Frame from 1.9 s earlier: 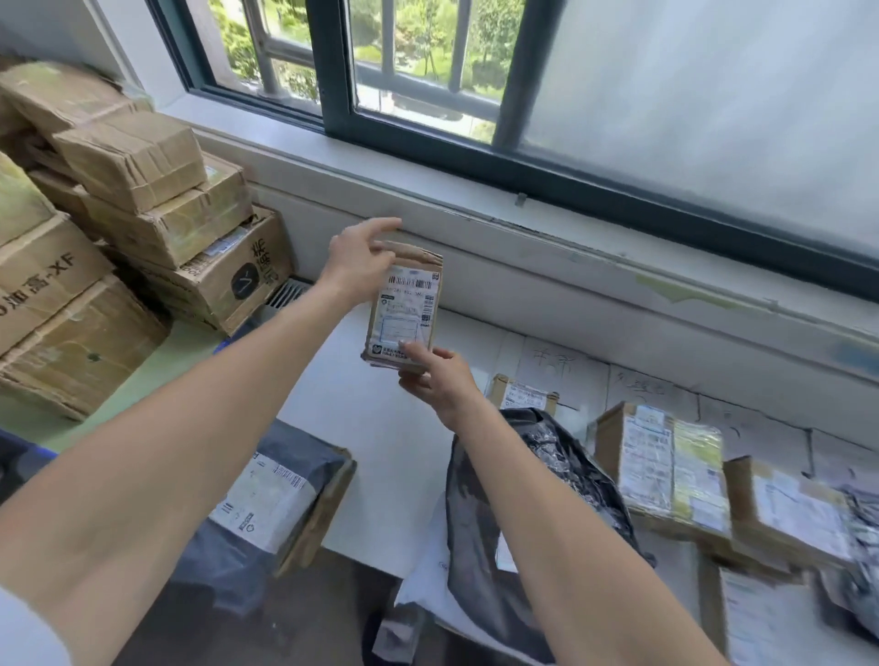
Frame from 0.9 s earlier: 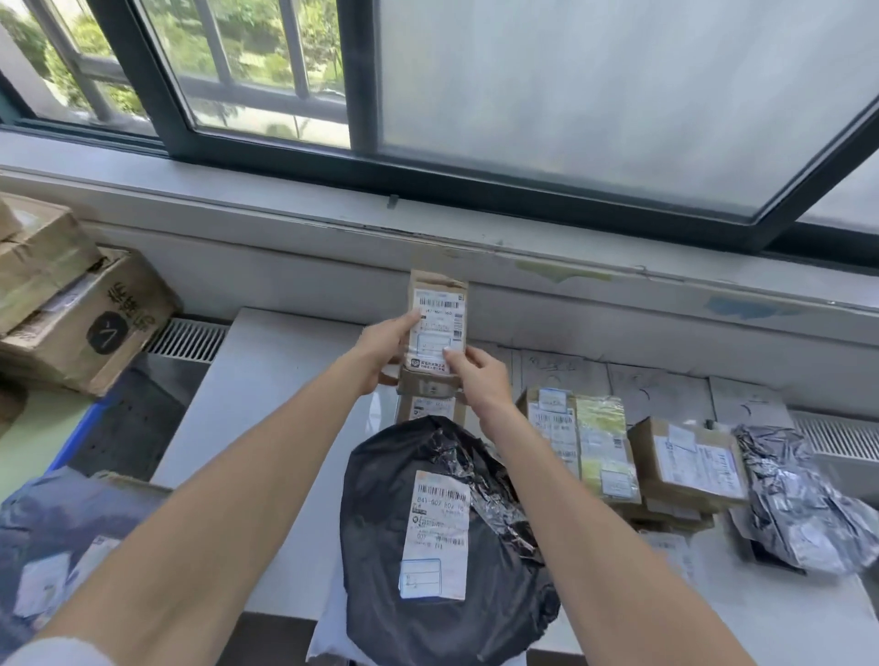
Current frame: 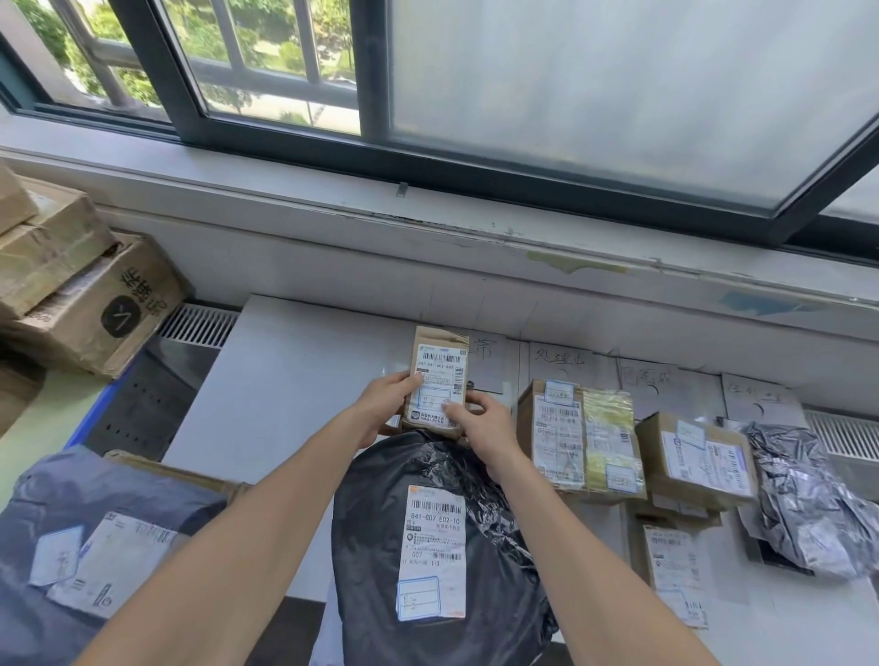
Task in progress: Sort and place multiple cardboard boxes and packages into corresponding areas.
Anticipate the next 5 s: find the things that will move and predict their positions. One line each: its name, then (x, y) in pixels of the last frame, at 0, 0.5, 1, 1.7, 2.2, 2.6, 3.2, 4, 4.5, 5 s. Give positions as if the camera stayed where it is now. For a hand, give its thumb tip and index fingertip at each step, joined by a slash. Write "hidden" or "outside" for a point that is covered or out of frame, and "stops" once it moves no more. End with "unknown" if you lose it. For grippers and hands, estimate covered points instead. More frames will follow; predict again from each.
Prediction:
gray plastic mailer bag: (96, 556) (96, 556) (96, 556) (96, 556) (10, 629) outside (305, 408) (677, 474) (692, 605) (656, 630)
left hand: (422, 376)/(429, 379) (409, 339)/(391, 340) (314, 327)/(290, 297) outside outside outside (286, 321)/(282, 322) (644, 386)/(626, 384) (638, 509)/(622, 518) (607, 562)/(608, 562)
right hand: (445, 403)/(459, 396) (449, 357)/(481, 340) (341, 343)/(360, 308) (97, 510)/(118, 445) (108, 520)/(140, 523) (111, 455)/(146, 457) (342, 410)/(362, 405) (693, 482)/(691, 478) (729, 597)/(729, 591) (693, 634)/(686, 615)

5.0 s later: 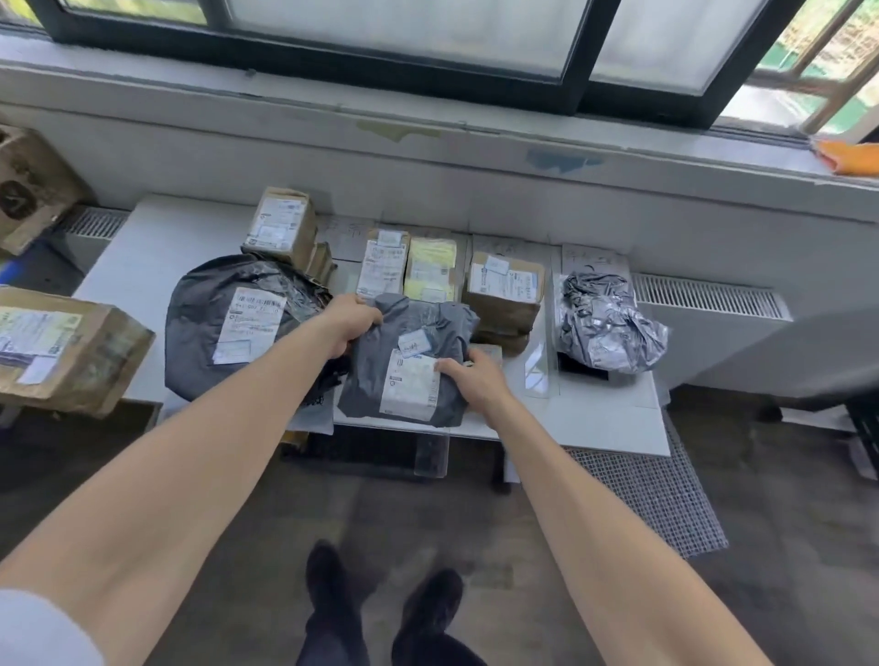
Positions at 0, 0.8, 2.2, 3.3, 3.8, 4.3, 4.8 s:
gray plastic mailer bag: (408, 360) (413, 375) (410, 383) stops
square taped cardboard box with labels: (58, 350) (58, 350) (58, 350) outside outside (130, 162) (333, 177)
left hand: (379, 322)/(377, 319) (386, 300)/(386, 303) outside outside outside (66, 149)/(56, 129) (275, 153)/(265, 133)
right hand: (435, 361)/(444, 360) (444, 351)/(466, 330) (27, 315)/(15, 270) (49, 289)/(64, 280) (92, 221)/(101, 205) (215, 183)/(228, 161) (393, 202)/(409, 181)

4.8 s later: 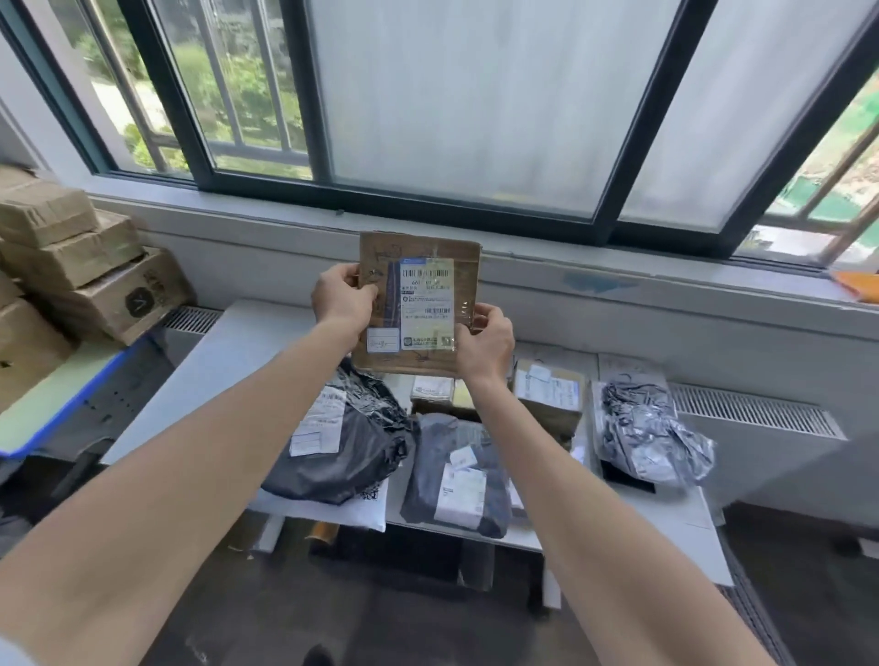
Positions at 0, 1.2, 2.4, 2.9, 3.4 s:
square taped cardboard box with labels: (418, 303) (528, 259) (468, 330) (466, 351) (464, 360)
left hand: (374, 285)/(368, 270) (490, 239)/(489, 223) (435, 302)/(435, 292) (432, 324)/(433, 315) (429, 335)/(428, 326)
right hand: (463, 323)/(476, 307) (584, 280)/(596, 267) (506, 328)/(512, 324) (505, 348)/(515, 341) (504, 357)/(515, 348)

